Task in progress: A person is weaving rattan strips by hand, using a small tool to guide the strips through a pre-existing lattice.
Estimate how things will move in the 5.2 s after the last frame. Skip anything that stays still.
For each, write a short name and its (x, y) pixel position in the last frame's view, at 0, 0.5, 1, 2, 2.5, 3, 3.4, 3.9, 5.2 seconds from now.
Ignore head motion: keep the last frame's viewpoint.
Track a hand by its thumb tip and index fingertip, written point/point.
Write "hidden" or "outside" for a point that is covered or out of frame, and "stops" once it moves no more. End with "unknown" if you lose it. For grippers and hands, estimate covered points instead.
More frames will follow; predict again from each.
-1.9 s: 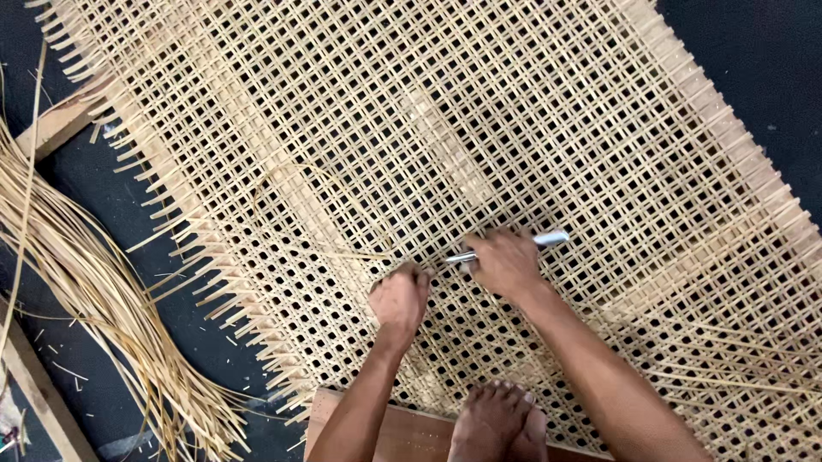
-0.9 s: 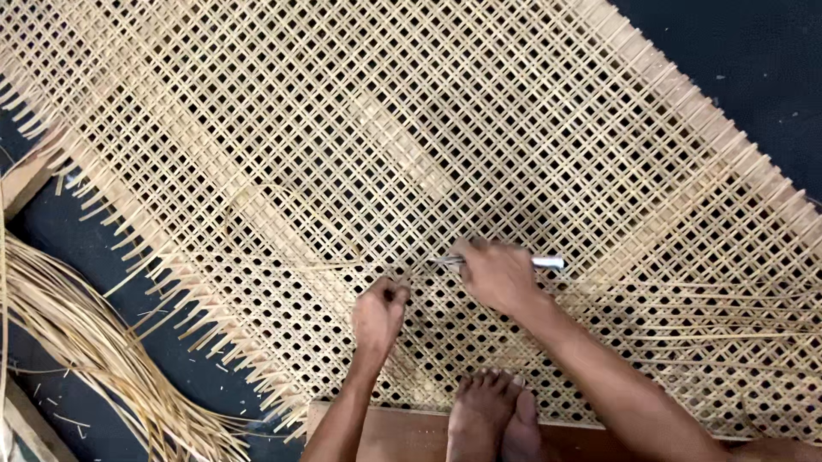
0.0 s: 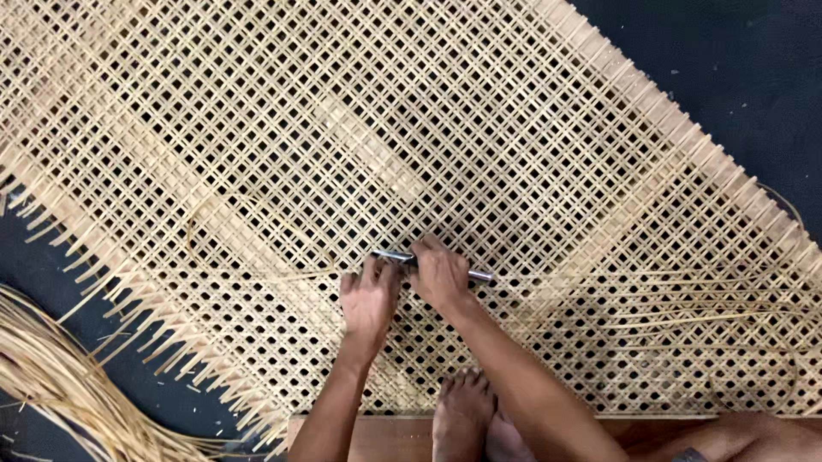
silver weaving tool with black grip: (432, 264) (506, 223) (429, 265) (806, 307) outside (679, 315) (471, 303) (480, 247) (464, 263)
long thin rattan strip: (302, 276) (388, 272) (240, 315) (540, 282) (601, 288) (661, 320) (398, 298) (324, 272) (365, 270)
left hand: (396, 277)/(392, 276) (313, 287)/(292, 274) (110, 380)/(108, 377) (457, 385)/(458, 375) (375, 293)/(381, 277) (497, 343)/(500, 341) (444, 332)/(426, 316) (416, 300)/(418, 310) (421, 283)/(424, 290)
right hand: (413, 270)/(416, 252) (482, 236)/(484, 245) (413, 273)/(415, 282) (774, 300)/(780, 306) outside (776, 283)/(766, 274) (460, 312)/(460, 311) (464, 262)/(461, 259) (443, 271)/(445, 261)

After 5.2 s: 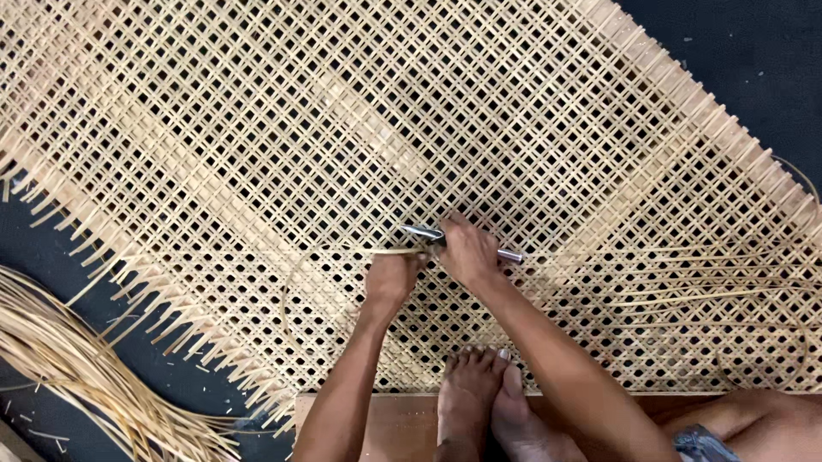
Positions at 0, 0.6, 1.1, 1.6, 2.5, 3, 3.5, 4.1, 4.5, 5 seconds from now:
silver weaving tool with black grip: (460, 243) (516, 245) (520, 222) (488, 250) (522, 213) (500, 245) (548, 244) (567, 236) (539, 214) (523, 244)
long thin rattan strip: (360, 250) (355, 250) (351, 222) (384, 247) (365, 258) (359, 259) (492, 247) (377, 259) stops
left hand: (416, 262)/(419, 270) (426, 276)/(424, 284) (447, 256)/(442, 265) (363, 288)/(356, 294) (470, 270)/(460, 257) (467, 260)/(458, 247) (460, 255)/(468, 245) (484, 266)/(483, 254) (488, 262)/(482, 252) (490, 263)/(482, 242)
right hand: (438, 251)/(441, 241) (480, 249)/(484, 236) (488, 240)/(490, 229) (468, 244)/(472, 238) (496, 242)/(490, 235) (480, 245)/(483, 239) (534, 250)/(537, 239) (531, 236)/(531, 235) (512, 229)/(511, 230) (502, 245)/(506, 235)

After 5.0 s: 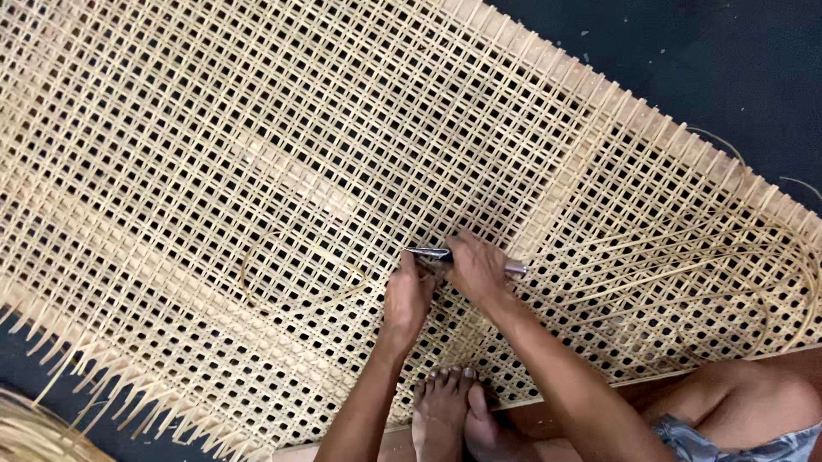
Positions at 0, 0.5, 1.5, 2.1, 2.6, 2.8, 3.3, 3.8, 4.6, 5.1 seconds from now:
silver weaving tool with black grip: (465, 259) (531, 226) (597, 250) outside outside (818, 237) (448, 294) (509, 225) (492, 262) (501, 268)
long thin rattan strip: (321, 303) (433, 257) (457, 268) (558, 246) (608, 275) (630, 288) (390, 276) (359, 268) (383, 280) (416, 274)
left hand: (433, 285)/(422, 266) (396, 291)/(387, 283) (353, 290)/(336, 293) unknown
right hand: (445, 264)/(448, 253) (499, 236)/(518, 238) (568, 250)/(579, 251) (811, 224)/(819, 221) outside (468, 377)/(482, 362) (439, 301)/(443, 306) (480, 244)/(484, 244) (483, 271)/(479, 257) (493, 274)/(489, 265)

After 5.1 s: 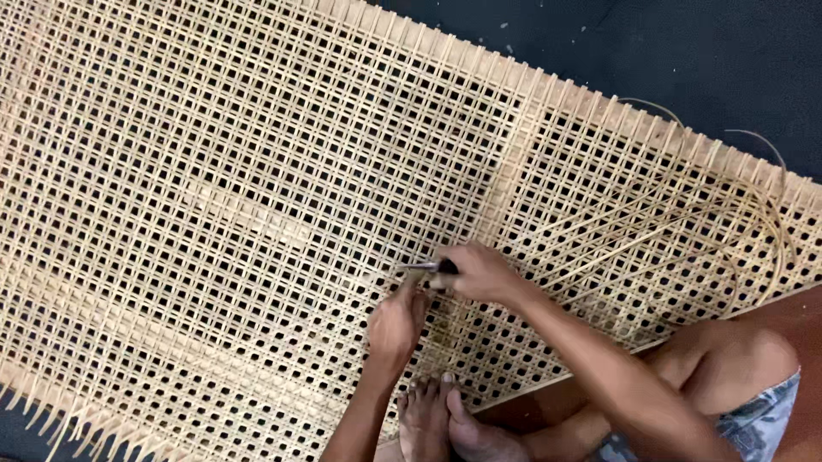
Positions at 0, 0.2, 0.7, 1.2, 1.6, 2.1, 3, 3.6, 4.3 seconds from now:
silver weaving tool with black grip: (450, 267) (465, 241) (462, 224) (469, 249) (486, 252) (532, 225) (488, 241) (554, 222) (529, 214)
long thin rattan strip: (366, 287) (388, 277) (366, 294) (362, 270) (405, 275) (365, 269) (363, 268) (372, 261) (372, 260)
left hand: (424, 288)/(422, 271) (425, 284)/(428, 292) (425, 300)/(429, 311) (436, 273)/(423, 277) (378, 316)/(373, 313) (443, 279)/(441, 267) (453, 262)/(439, 254) (468, 266)/(464, 280) (467, 264)/(469, 270)
right hand: (442, 275)/(438, 266) (447, 263)/(458, 255) (444, 250)/(445, 242) (443, 253)/(443, 236) (466, 246)/(475, 246) (491, 237)/(489, 230) (472, 254)/(472, 243) (512, 232)/(512, 225) (494, 228)/(501, 232)

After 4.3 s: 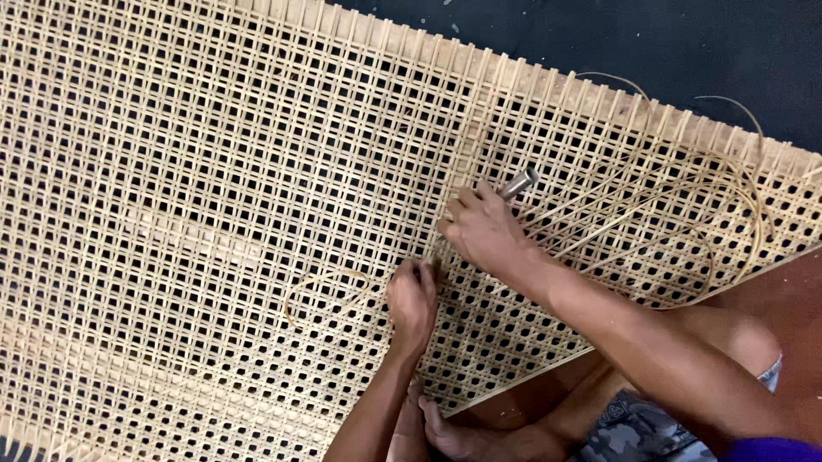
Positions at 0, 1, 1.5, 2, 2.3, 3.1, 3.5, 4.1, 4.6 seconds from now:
silver weaving tool with black grip: (485, 212) (551, 226) (487, 228) (487, 224) (487, 221) (695, 130) (789, 82) (818, 88) (504, 237)
long thin rattan strip: (327, 273) (417, 259) (348, 324) (327, 291) (333, 296) (498, 224) (551, 191) (639, 165) (398, 290)
left hand: (428, 267)/(432, 273) (362, 323)/(343, 314) (344, 359)/(338, 361) (334, 328)/(298, 276) (375, 301)/(365, 274) (368, 299)/(363, 294) (399, 322)/(365, 288) (540, 234)/(550, 245) (467, 282)/(465, 288)
right hand: (450, 230)/(459, 232) (519, 232)/(529, 238) (455, 242)/(469, 231) (464, 237)/(467, 225) (462, 232)/(465, 224) (655, 155)/(656, 143) (734, 103)/(746, 93) (607, 332)/(609, 309) (484, 258)/(492, 251)

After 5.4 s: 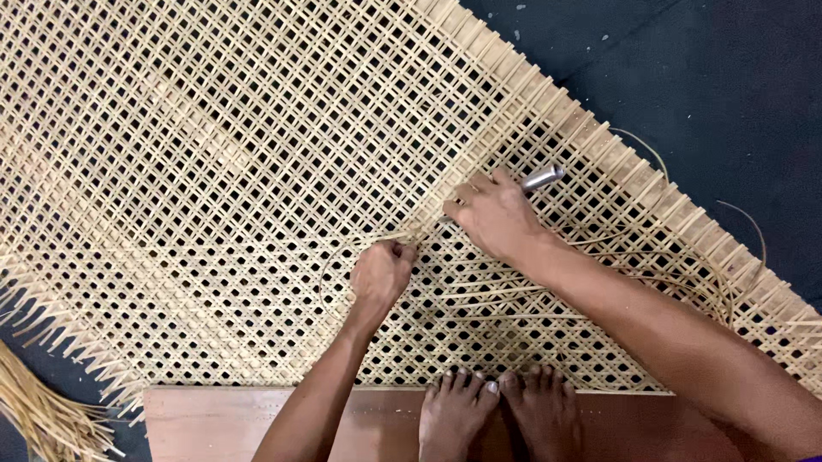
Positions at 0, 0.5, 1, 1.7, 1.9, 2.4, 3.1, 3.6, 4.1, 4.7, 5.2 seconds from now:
silver weaving tool with black grip: (501, 198) (488, 218) (525, 215) (527, 192) (492, 217) (518, 212) (526, 184) (512, 218) (589, 167) (497, 213) (622, 208)
long thin rattan strip: (353, 243) (394, 231) (437, 236) (424, 231) (436, 233) (461, 233) (412, 233) (407, 231) (409, 231) (397, 267) (459, 233)
left hand: (413, 258)/(414, 269) (429, 246)/(420, 249) (440, 253)/(435, 262) (445, 247)/(438, 259) (445, 243)/(433, 249) (434, 256)/(434, 241) (471, 250)/(462, 233) (470, 242)/(463, 230) (400, 262)/(390, 258) (420, 239)/(417, 241) (420, 240)/(412, 220)
right hand: (466, 220)/(460, 214) (457, 230)/(456, 213) (488, 233)/(493, 221) (493, 214)/(483, 203) (468, 225)/(466, 215) (509, 231)/(501, 213) (498, 210)/(495, 214) (488, 226)/(493, 216) (556, 190)/(562, 199) (477, 218)/(492, 230) (603, 231)/(600, 228)

